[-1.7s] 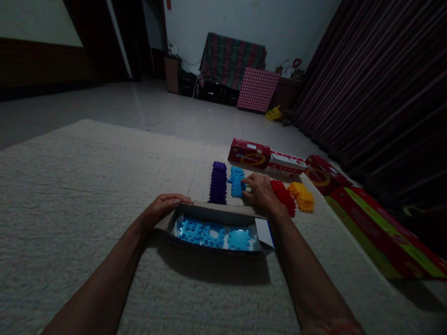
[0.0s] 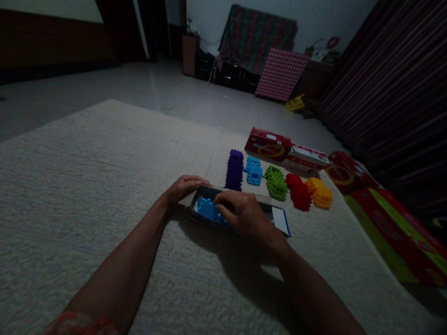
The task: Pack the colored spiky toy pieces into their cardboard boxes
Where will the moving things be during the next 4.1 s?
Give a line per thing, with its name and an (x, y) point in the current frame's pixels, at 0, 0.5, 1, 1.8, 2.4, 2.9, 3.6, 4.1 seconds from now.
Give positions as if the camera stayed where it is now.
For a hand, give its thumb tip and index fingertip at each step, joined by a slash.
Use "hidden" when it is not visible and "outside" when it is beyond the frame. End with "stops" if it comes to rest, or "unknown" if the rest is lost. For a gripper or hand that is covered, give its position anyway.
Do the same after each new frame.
blue spiky square frame: hidden (255, 176) (255, 176) (254, 176) (256, 174) (264, 187) (253, 219) (252, 224)
right hand: (219, 206)/(214, 208) (222, 205)/(217, 207) (227, 204)/(219, 206) (257, 175)/(256, 172) (266, 168)/(263, 166) (271, 181)/(269, 179) (260, 208)/(257, 210) (260, 213)/(259, 218)

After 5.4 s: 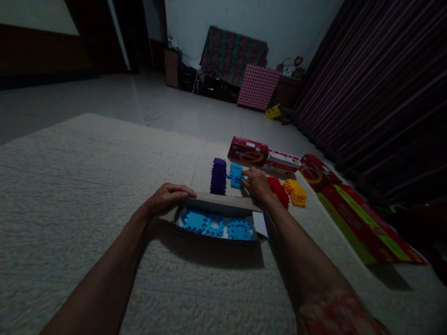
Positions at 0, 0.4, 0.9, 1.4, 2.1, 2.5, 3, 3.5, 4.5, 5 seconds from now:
blue spiky cutout square: (237, 180) (237, 180) (238, 180) (239, 178) (216, 224) stops
right hand: (243, 179)/(241, 175) (241, 180)/(238, 177) (243, 181)/(241, 178) (248, 176)/(244, 171) (223, 215)/(218, 220) (228, 221)/(222, 226) (221, 228)/(219, 233) (221, 227)/(220, 234) (241, 177)/(241, 174) (251, 173)/(249, 172)

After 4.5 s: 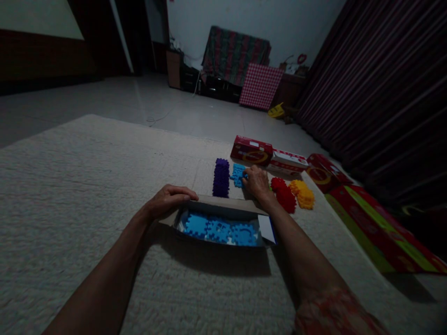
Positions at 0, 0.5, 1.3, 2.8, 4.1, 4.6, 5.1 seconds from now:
blue spiky square frame: (240, 178) (246, 178) (193, 223) (192, 225) (196, 225) stops
blue spiky window square: hidden hidden (237, 179) (237, 179) (239, 176) (234, 206) (218, 228)
right hand: (244, 178)/(244, 175) (256, 175)/(254, 173) (206, 213)/(203, 214) (204, 225)/(189, 230) (243, 178)/(242, 173) (239, 200)/(234, 191) (223, 223)/(217, 222)

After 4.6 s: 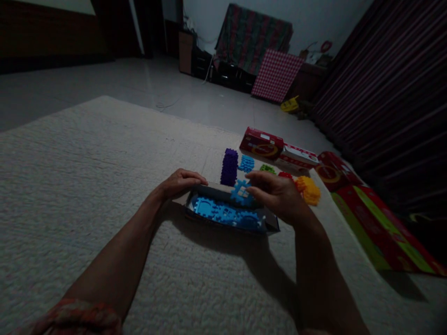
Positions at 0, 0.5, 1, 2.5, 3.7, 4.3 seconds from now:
blue spiky window square: (242, 193) (225, 212) stops
blue spiky square: (247, 164) (247, 164) (247, 164) (248, 165) (253, 167) (258, 209)
right hand: (248, 187)/(244, 179) (230, 208)/(225, 207) (235, 210)/(229, 214) (252, 172)/(249, 165) (257, 174)/(257, 167) (261, 218)/(257, 194)

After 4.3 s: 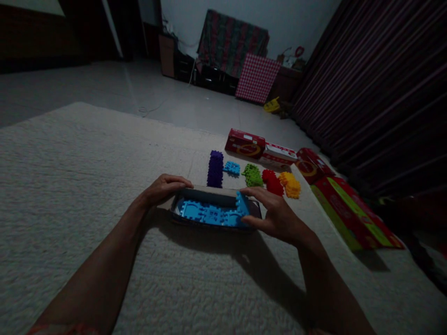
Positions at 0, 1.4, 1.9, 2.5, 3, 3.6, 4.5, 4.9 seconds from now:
blue spiky square: (242, 207) (240, 212) (235, 217) stops
blue spiky square frame: (233, 167) (233, 167) (233, 167) (233, 167) (233, 167) (233, 167) (234, 166) (250, 177)
right hand: (244, 216)/(239, 192) (245, 222)/(240, 208) (245, 218)/(240, 221) (254, 209)/(246, 212) (243, 173)/(238, 165) (238, 173)/(234, 165) (236, 170)/(235, 160) (249, 186)/(247, 169)

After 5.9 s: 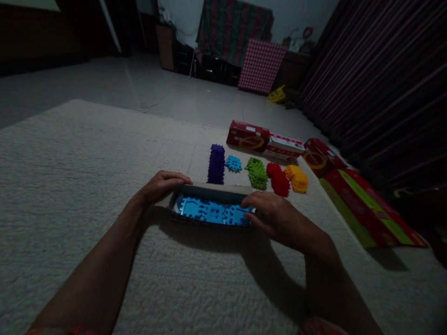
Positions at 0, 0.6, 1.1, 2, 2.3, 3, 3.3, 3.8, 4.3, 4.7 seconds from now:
blue spiky cutout square: (234, 163) (234, 163) (233, 162) (223, 206) (217, 208) (215, 211) stops
blue spiky square frame: hidden hidden hidden (230, 161) (230, 161) (230, 161) (230, 161) (231, 160) (238, 156) (238, 189)
right hand: (248, 214)/(242, 212) (240, 170)/(235, 158) (236, 169)/(233, 159) (231, 218)/(223, 201) (226, 222)/(219, 203) (230, 221)/(222, 209) (246, 162)/(241, 162) (232, 164)/(234, 161) (237, 160)/(236, 155) (250, 199)/(244, 181)

